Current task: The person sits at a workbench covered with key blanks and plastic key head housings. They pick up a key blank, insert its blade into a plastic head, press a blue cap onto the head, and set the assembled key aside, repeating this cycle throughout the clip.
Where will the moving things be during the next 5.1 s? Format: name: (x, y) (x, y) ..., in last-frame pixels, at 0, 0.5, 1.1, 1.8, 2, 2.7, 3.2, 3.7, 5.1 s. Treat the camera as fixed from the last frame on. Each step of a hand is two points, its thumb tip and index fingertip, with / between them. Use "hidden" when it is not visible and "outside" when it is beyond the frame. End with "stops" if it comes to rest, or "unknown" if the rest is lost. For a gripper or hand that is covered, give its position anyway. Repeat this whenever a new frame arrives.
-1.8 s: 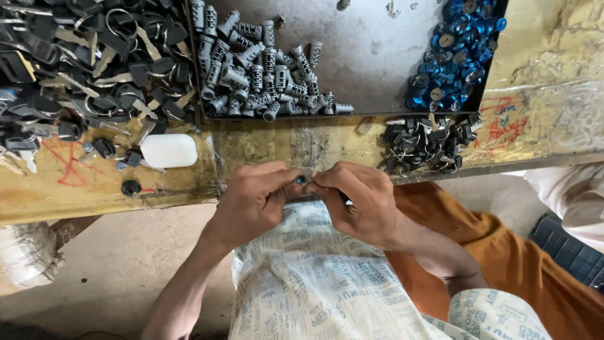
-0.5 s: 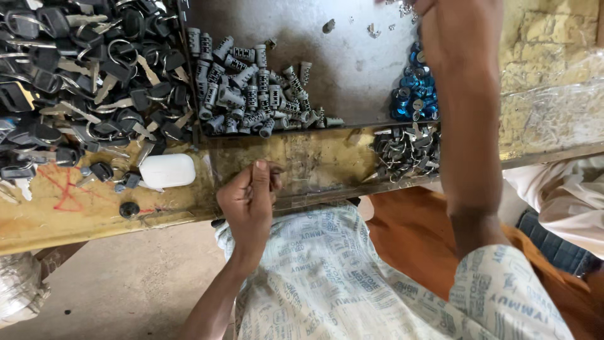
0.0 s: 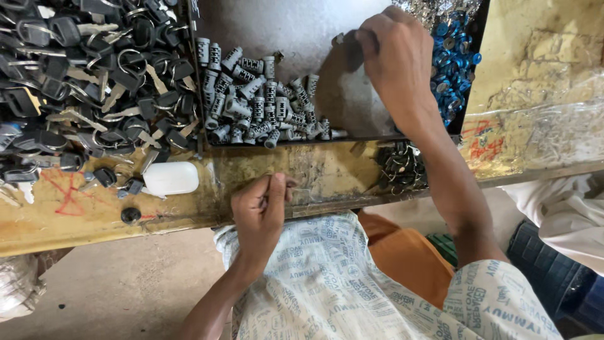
left hand: (281, 177)/(295, 183) (302, 183)/(308, 188) (293, 166)/(289, 164) (300, 177)/(305, 175) (317, 183)/(320, 179) (314, 180)/(308, 179) (297, 163)/(296, 162) (291, 164)/(295, 167) (304, 191)/(310, 189)
right hand: (364, 34)/(365, 29) (332, 173)/(322, 166) outside (357, 144)/(352, 149) (340, 189)/(333, 185) (324, 181)/(323, 173) (293, 15)/outside (289, 18)/(291, 9) (328, 176)/(316, 175)

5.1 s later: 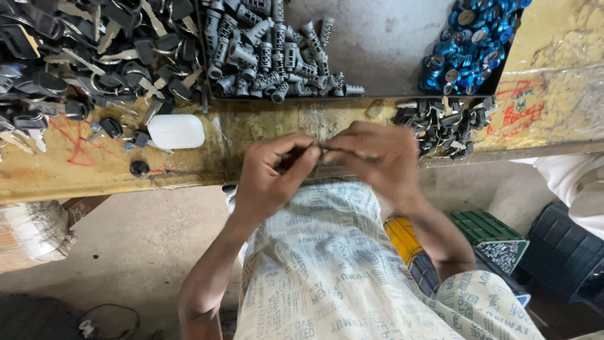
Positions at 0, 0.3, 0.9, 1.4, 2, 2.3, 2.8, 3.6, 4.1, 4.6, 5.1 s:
grey slotted lock cylinder: (354, 90) (357, 83) (362, 85) (375, 40) (355, 152) (350, 155) (348, 152) (303, 130) (307, 129) (302, 125) (332, 161)
shiny blue cap: hidden hidden hidden hidden hidden hidden hidden hidden (411, 45) (405, 38) (326, 161)
left hand: (316, 155)/(322, 154) (309, 146)/(317, 145) (314, 145)/(319, 150) (304, 139)/(311, 147) (332, 148)/(335, 155) (332, 151)/(335, 153) (330, 145)/(328, 147) (301, 134)/(300, 130) (305, 133)/(305, 126) (301, 127)/(302, 122) (314, 162)/(315, 153)
right hand: (342, 141)/(330, 138) (364, 93)/(359, 70) (365, 88)/(371, 73) (375, 49)/(383, 29) (349, 161)/(358, 141) (343, 158)/(351, 138) (337, 158)/(346, 139) (423, 67)/(424, 67) (416, 56)/(425, 34) (409, 48)/(410, 36) (326, 170)/(333, 160)

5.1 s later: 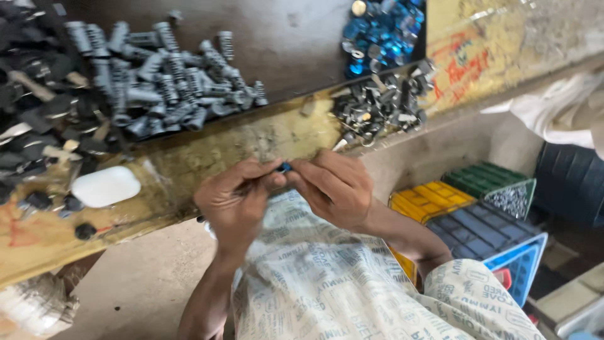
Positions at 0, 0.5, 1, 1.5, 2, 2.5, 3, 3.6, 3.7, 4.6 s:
grey slotted lock cylinder: (279, 170) (298, 186) (262, 168) (283, 170) (269, 170) (281, 166) (274, 155) (266, 143) (266, 143) hidden
shiny blue cap: (285, 167) (302, 184) (265, 167) (287, 167) (272, 167) (283, 164) (277, 153) (272, 142) (272, 141) hidden
pair of black-headed keys on a ring: hidden hidden (373, 94) (313, 164) (303, 157) (293, 165) (285, 155) (291, 129) (291, 130) hidden
left hand: (277, 170)/(274, 161) (306, 186)/(312, 181) (268, 168)/(265, 161) (290, 175)/(289, 155) (278, 171)/(277, 155) (281, 161)/(285, 156) (270, 158)/(277, 148) (276, 151)/(272, 132) (271, 150)/(264, 135) (291, 147)/(292, 140)
right hand: (289, 176)/(291, 165) (292, 192)/(298, 189) (376, 107)/(381, 89) (340, 145)/(333, 159) (314, 150)/(314, 140) (304, 159)/(292, 158) (290, 165)/(284, 142) (339, 1)/outside outside (303, 125)/(302, 118)

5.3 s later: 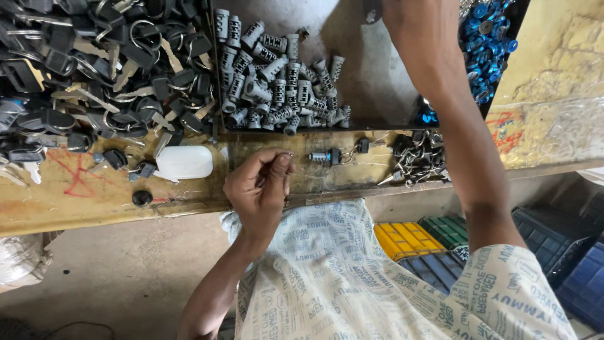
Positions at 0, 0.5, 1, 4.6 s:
left hand: (285, 155)/(290, 153) (287, 156)/(292, 156) (298, 154)/(302, 155) (275, 145)/(278, 147)

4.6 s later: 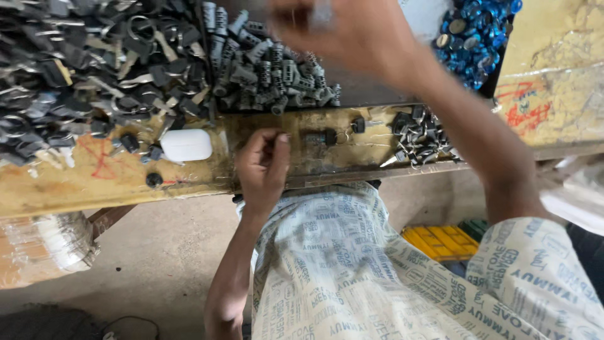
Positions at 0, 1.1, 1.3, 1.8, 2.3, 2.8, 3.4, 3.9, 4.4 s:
grey slotted lock cylinder: hidden hidden hidden hidden (370, 60) (340, 174) (337, 169) (327, 171) (322, 175)
left hand: (284, 138)/(287, 140) (320, 171)/(329, 162) (318, 168)/(324, 159) (308, 164)/(315, 164) (308, 162)/(317, 168) (323, 169)/(327, 180) (323, 168)/(323, 167) (317, 173)/(313, 173) (326, 183)/(314, 173)
right hand: (294, 58)/(292, 47) (342, 166)/(350, 163) (339, 166)/(335, 159) (353, 75)/(356, 82) (369, 59)/(376, 39) (343, 175)/(346, 156) (337, 176)/(338, 154) (335, 178)/(330, 159) (323, 173)/(329, 158)

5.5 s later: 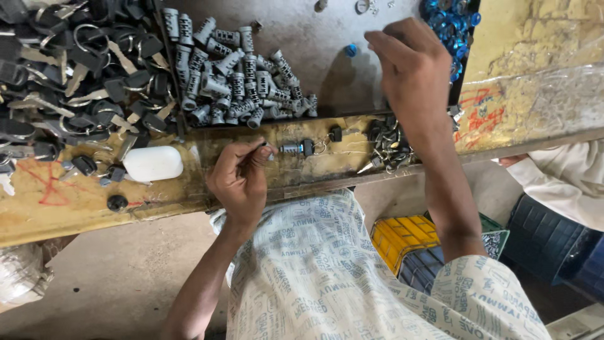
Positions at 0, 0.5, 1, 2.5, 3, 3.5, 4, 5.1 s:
grey slotted lock cylinder: (290, 148) (290, 148) (290, 148) (312, 148) (316, 172) (311, 185) (307, 197) hidden
grey slotted lock cylinder: (261, 148) (305, 173) (305, 209) (286, 172) (298, 182) (297, 195) (287, 156) hidden
shiny blue cap: (300, 147) (300, 147) (300, 147) (317, 148) (321, 166) (314, 177) (307, 188) hidden
shiny blue cap: (351, 50) (317, 175) (308, 208) (290, 169) (303, 179) (303, 194) (287, 151) hidden
pair of black-headed keys on a ring: (322, 142) (322, 142) (322, 142) (340, 150) (341, 160) (327, 186) (304, 171) hidden
left hand: (264, 145)/(262, 143) (306, 172)/(302, 168) (306, 213)/(301, 207) (290, 173)/(296, 164) (301, 188)/(310, 172) (305, 196)/(301, 181) (290, 188)/(300, 198) (306, 169)/(306, 167)
right hand: (369, 50)/(362, 36) (326, 176)/(329, 171) (315, 210)/(314, 199) (350, 154)/(347, 136) (352, 162)/(352, 152) (335, 178)/(347, 189) (302, 165)/(301, 159) (317, 168)/(312, 164)

